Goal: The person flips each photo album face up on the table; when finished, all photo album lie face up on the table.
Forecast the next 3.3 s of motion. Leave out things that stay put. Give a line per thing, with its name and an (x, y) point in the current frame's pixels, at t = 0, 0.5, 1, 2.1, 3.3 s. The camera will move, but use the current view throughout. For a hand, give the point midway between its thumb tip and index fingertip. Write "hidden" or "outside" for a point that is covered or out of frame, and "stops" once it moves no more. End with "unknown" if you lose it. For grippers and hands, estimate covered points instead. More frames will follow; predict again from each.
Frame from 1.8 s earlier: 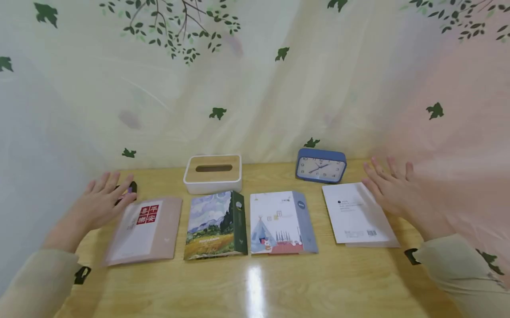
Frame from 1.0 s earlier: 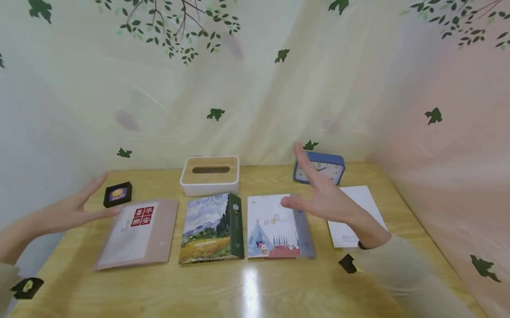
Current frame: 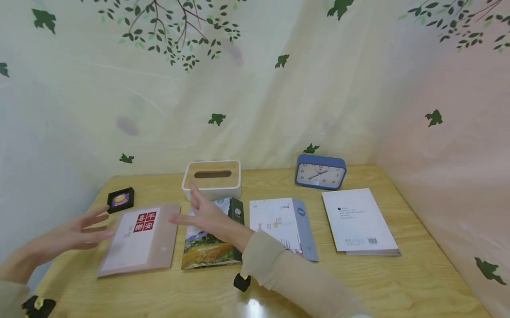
left hand: (109, 219) (116, 226) (121, 225) (133, 228) (132, 226)
right hand: (182, 195) (171, 205) (162, 219) (172, 217) (172, 210)

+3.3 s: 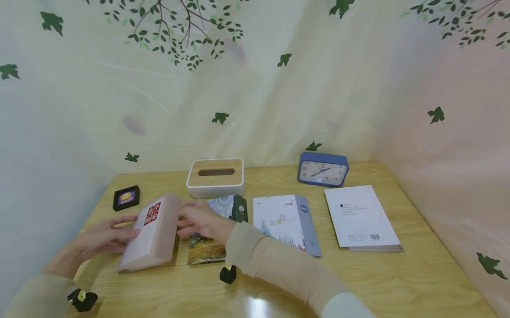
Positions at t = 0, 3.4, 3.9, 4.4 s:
pink photo album with red Chinese characters: (151, 233) (139, 237) (138, 242) (140, 242)
left hand: (138, 223) (119, 215) (124, 222) (122, 225)
right hand: (177, 208) (157, 228) (157, 234) (159, 233)

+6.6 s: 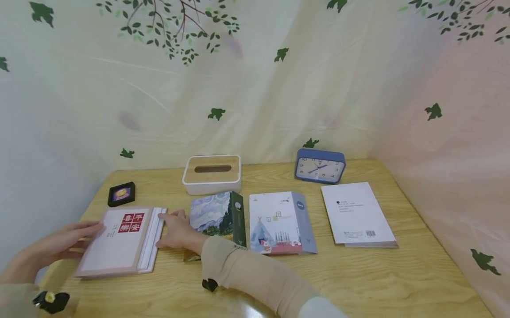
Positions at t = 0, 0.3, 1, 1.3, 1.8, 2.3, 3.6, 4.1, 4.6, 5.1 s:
green photo album with landscape painting: (215, 225) (215, 225) (215, 225) (215, 225) (216, 226) (212, 226) (204, 226) (204, 226) (205, 224) (208, 220)
left hand: (102, 224) (103, 224) (151, 202) (183, 212) (193, 219) (194, 225) (188, 226) (188, 225) (189, 225) (195, 223)
right hand: (158, 229) (157, 226) (195, 196) (219, 198) (231, 205) (231, 211) (225, 210) (225, 210) (222, 205) (222, 200)

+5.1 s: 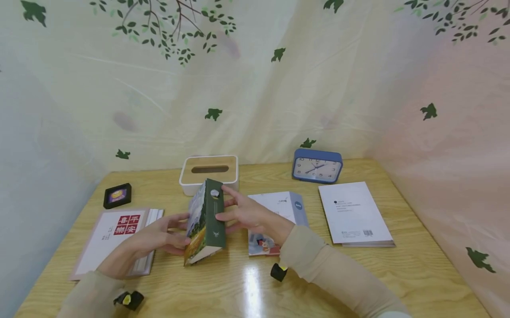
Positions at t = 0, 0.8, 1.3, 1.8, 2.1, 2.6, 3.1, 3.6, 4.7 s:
left hand: (192, 225) (198, 218) (198, 211) (196, 208) (198, 212) (196, 212) (192, 213) (183, 214) (176, 219)
right hand: (219, 201) (216, 197) (216, 196) (211, 197) (210, 206) (210, 208) (210, 209) (210, 213) (213, 215)

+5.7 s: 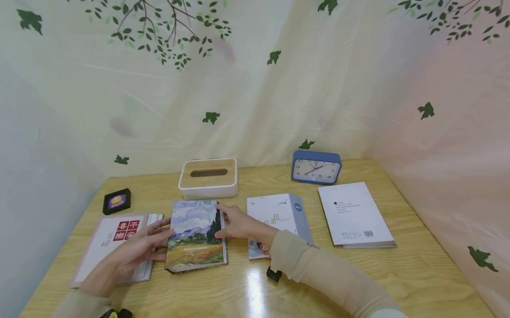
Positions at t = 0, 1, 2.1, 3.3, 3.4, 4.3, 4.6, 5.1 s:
left hand: (174, 224) (170, 220) (187, 207) (260, 221) (259, 221) (255, 226) stops
right hand: (215, 219) (217, 220) (241, 188) (300, 205) (301, 206) (299, 209) (299, 208) (304, 206)

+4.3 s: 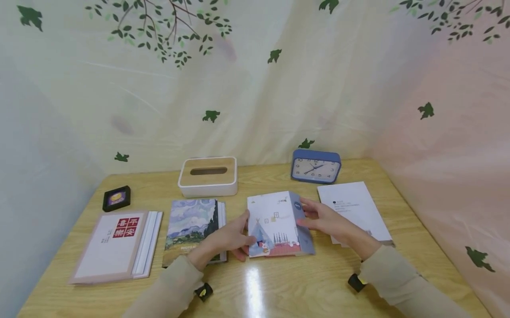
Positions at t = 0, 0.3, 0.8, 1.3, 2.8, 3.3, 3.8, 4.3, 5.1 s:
blue and white photo album with tent illustration: (280, 224) (280, 224) (280, 225) (279, 223) (286, 216) (284, 216) (279, 216) (281, 219) (282, 221)
left hand: (254, 224) (254, 224) (254, 224) (259, 227) (275, 215) (277, 212) (277, 214) (272, 216) (261, 214)
right hand: (299, 208) (298, 208) (303, 205) (304, 202) (292, 195) (292, 199) (289, 206) (289, 211) (292, 213)

